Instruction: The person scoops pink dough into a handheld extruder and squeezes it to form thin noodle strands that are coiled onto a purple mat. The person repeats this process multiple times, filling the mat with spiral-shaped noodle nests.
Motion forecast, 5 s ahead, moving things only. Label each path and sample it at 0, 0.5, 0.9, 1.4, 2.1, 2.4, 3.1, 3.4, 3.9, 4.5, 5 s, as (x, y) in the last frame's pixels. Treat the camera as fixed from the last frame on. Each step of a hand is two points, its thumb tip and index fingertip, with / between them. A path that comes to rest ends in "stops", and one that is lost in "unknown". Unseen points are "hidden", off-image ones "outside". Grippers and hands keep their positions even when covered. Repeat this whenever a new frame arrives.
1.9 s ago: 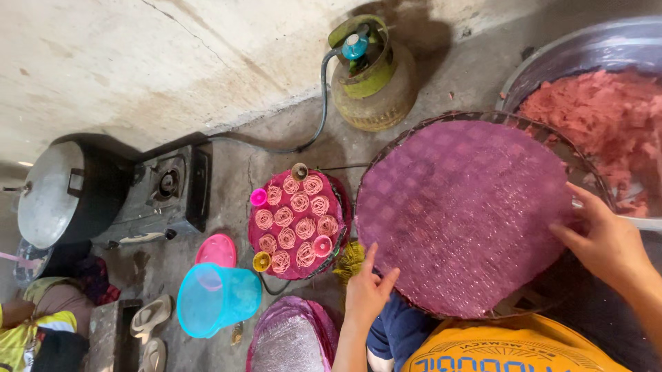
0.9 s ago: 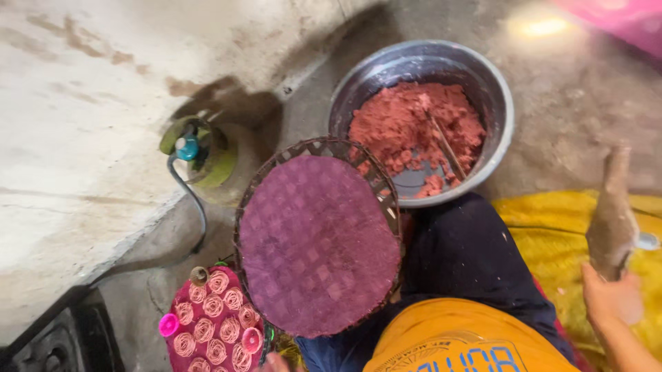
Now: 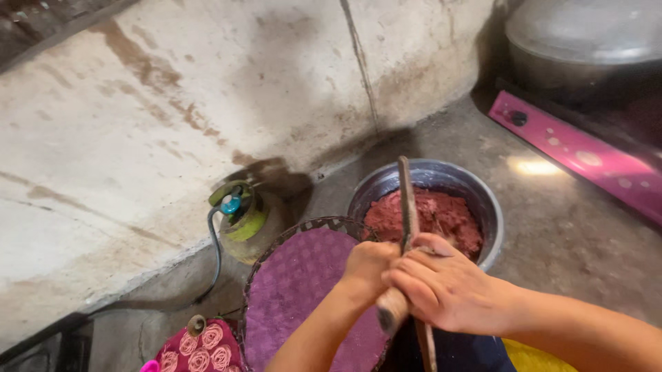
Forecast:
wooden extruder half with metal barrel: (411, 243) (345, 260) (272, 257) (234, 286) (219, 313) (214, 317) (394, 249) (386, 242) (389, 224) (400, 227) (393, 225)
wooden extruder half with white plunger: (398, 302) (525, 219) (378, 225) (336, 257) (330, 281) (332, 285) (422, 281) (416, 283) (422, 253) (433, 258) (427, 255)
dough-covered spatula: (438, 225) (438, 225) (438, 225) (456, 237) (443, 282) (440, 272) (458, 189) (439, 176) (424, 203) (420, 204) (431, 188)
left hand: (415, 267)/(406, 267) (358, 253)/(359, 239) (308, 259)/(296, 246) (261, 293)/(248, 286) (252, 319)/(239, 308) (251, 325)/(237, 316) (396, 260)/(394, 232) (396, 259)/(389, 231) (394, 231)/(383, 217) (404, 236)/(394, 224) (399, 233)/(383, 219)
right hand: (410, 296)/(393, 277) (576, 185)/(599, 153) (422, 232)/(420, 204) (487, 243)/(477, 239) (455, 287)/(454, 287) (452, 280)/(449, 285) (491, 190)/(464, 174) (463, 176)/(441, 158) (462, 195)/(436, 183) (437, 208)/(422, 198) (464, 186)/(447, 169)

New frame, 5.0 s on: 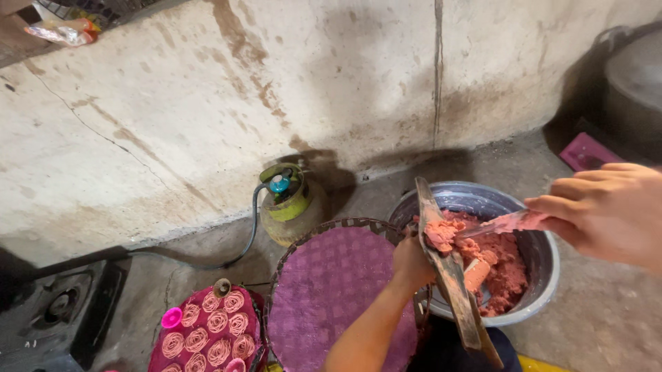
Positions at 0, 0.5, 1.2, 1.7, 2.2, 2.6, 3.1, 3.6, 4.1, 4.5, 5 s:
wooden extruder half with metal barrel: (441, 248) (416, 245) (439, 254) (432, 251) (429, 238) (418, 237) (418, 240) (328, 245) (355, 318) (350, 314) (349, 307)
wooden extruder half with white plunger: (471, 289) (446, 298) (462, 308) (453, 312) (460, 292) (454, 298) (453, 303) (435, 299) (439, 275) (396, 299) (379, 308)
dough-covered spatula: (509, 222) (510, 207) (515, 226) (493, 234) (501, 226) (487, 278) (490, 278) (511, 296) stops
left hand: (446, 258)/(431, 239) (433, 256)/(424, 240) (443, 264)/(436, 254) (433, 262)/(426, 249) (440, 243)/(428, 230) (430, 256)/(422, 242) (431, 254)/(420, 245) (363, 267)/(358, 245) (361, 334)/(363, 292) (359, 339)/(358, 311) (377, 331)/(367, 299)
right hand: (543, 229)/(526, 206) (549, 219)/(546, 197) (544, 233)/(532, 216) (516, 240)/(495, 220) (532, 247)/(534, 235) (508, 286)/(507, 268) (510, 287)/(513, 271) (480, 289)/(434, 291) (444, 288)/(440, 251) (407, 353)/(389, 282) (393, 362)/(382, 282)

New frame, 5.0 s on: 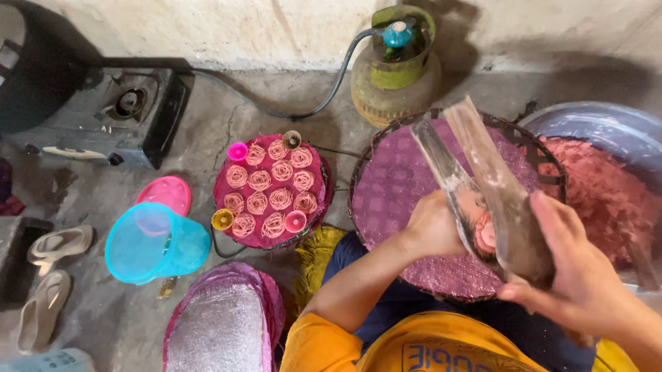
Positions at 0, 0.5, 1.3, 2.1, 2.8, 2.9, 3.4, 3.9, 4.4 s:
wooden extruder half with metal barrel: (468, 212) (522, 273) (504, 247) (486, 258) (493, 252) (502, 249) (506, 234) (445, 239) (440, 241)
wooden extruder half with white plunger: (517, 227) (569, 250) (549, 249) (539, 272) (545, 270) (558, 269) (556, 252) (473, 231) (473, 234)
left hand: (491, 246)/(492, 210) (441, 144)/(479, 97) (409, 124)/(457, 98) (390, 142)/(438, 117) (506, 259)/(515, 251) (502, 255)/(509, 257) (453, 183)/(463, 161) (345, 134)/(390, 112) (325, 133)/(370, 109)
right hand: (505, 283)/(542, 202) (631, 329)/(563, 306) (614, 318)/(593, 309) (609, 359)/(580, 313) (597, 351)/(585, 309) (602, 345)/(585, 305) (602, 323)/(580, 298) (509, 257)/(504, 278) (517, 265)/(516, 271)

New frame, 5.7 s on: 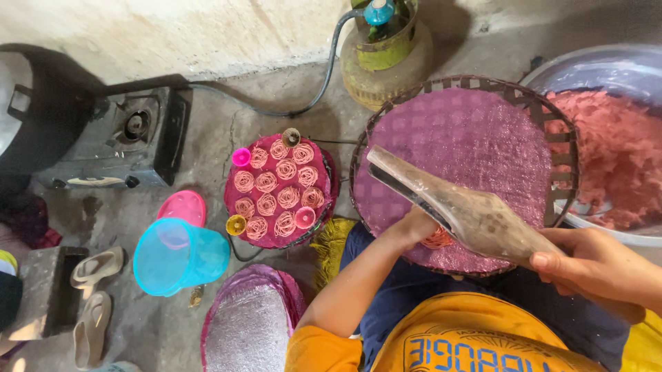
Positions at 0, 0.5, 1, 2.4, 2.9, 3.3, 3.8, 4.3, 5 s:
wooden extruder half with metal barrel: (445, 219) (462, 188) (491, 171) (565, 172) (474, 137) (463, 132) (471, 132) (454, 158) (612, 148)
wooden extruder half with white plunger: (486, 222) (501, 196) (519, 164) outside (656, 142) (617, 150) (624, 157) (559, 213) (582, 214)
left hand: (458, 210)/(468, 202) (442, 214)/(442, 208) (495, 186)/(479, 171) (587, 194)/(607, 166) (519, 142)/(508, 118) (504, 148)/(490, 124) (511, 152)/(501, 128) (496, 179)/(488, 152) (608, 168)/(604, 140)
right hand: (533, 260)/(526, 249) (539, 234)/(536, 232) (549, 183)/(531, 213) outside (631, 186)/(625, 182) outside/(661, 233) (591, 234)/(590, 239) outside outside

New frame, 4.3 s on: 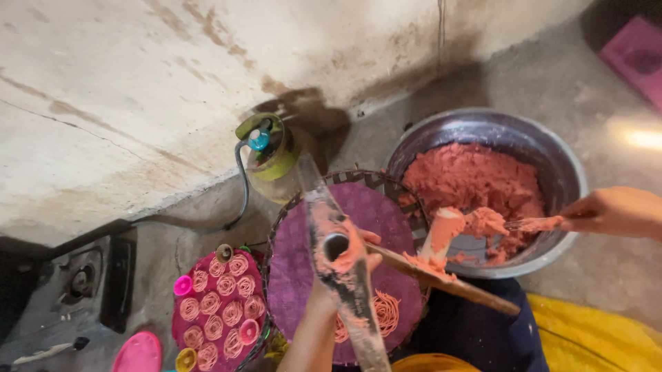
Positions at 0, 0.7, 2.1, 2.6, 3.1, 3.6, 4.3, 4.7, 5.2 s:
wooden extruder half with metal barrel: (336, 248) (455, 201) (448, 184) (442, 192) (453, 187) (415, 182) (444, 189) (418, 174) (422, 174)
wooden extruder half with white plunger: (432, 271) (459, 260) (455, 242) (456, 248) (458, 247) (459, 249) (453, 248) (466, 241) (472, 236)
dough-covered spatula: (538, 223) (514, 170) (518, 129) (515, 144) (495, 172) (493, 172) (489, 171) (523, 149) (500, 176)
left hand: (375, 256)/(364, 234) (458, 218)/(449, 195) (444, 186)/(430, 169) (444, 191)/(430, 179) (456, 190)/(446, 175) (425, 176)/(429, 160) (445, 194)/(435, 179) (425, 179)/(414, 161) (437, 177)/(431, 161)
right hand: (560, 231)/(558, 225) (551, 169)/(518, 149) (573, 122)/(570, 105) (560, 138)/(545, 127) (516, 179)/(503, 157) (551, 149)/(555, 126) (510, 184)/(489, 166) (557, 153)/(554, 127) (528, 193)/(533, 189)

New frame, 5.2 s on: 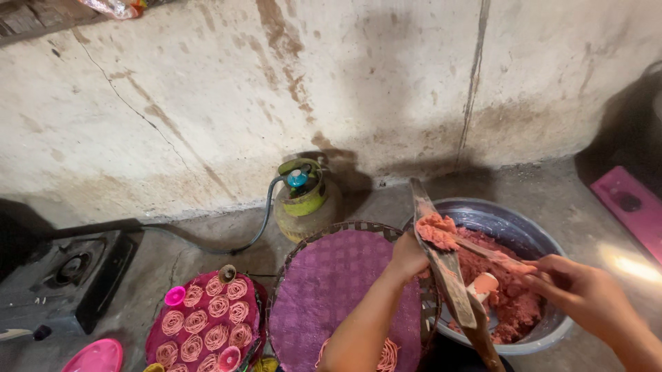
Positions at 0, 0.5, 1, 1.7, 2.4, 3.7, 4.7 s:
round purple mat: (339, 297) (339, 297) (339, 297) (349, 313) (365, 310) (320, 291) (320, 291)
dark woven bamboo tray: (346, 295) (346, 295) (346, 295) (360, 312) (374, 303) (344, 290) (344, 290)
wooden extruder half with metal barrel: (437, 243) (436, 239) (407, 247) outside outside (286, 319) (313, 331)
wooden extruder half with white plunger: (474, 310) (473, 314) (462, 319) outside outside (335, 295) (349, 301)
dough-covered spatula: (505, 260) (510, 275) (517, 301) (495, 316) (495, 316) hidden hidden
left hand: (450, 248)/(445, 234) (446, 239)/(443, 230) (417, 246)/(419, 239) outside/(163, 355) outside (297, 321)/(297, 303) (221, 292)/(229, 231)
right hand: (528, 281)/(533, 280) (519, 287)/(526, 272) (537, 314)/(533, 297) (418, 357)/(419, 344) (408, 338)/(410, 329) (334, 343)/(323, 261) (410, 328)/(388, 328)

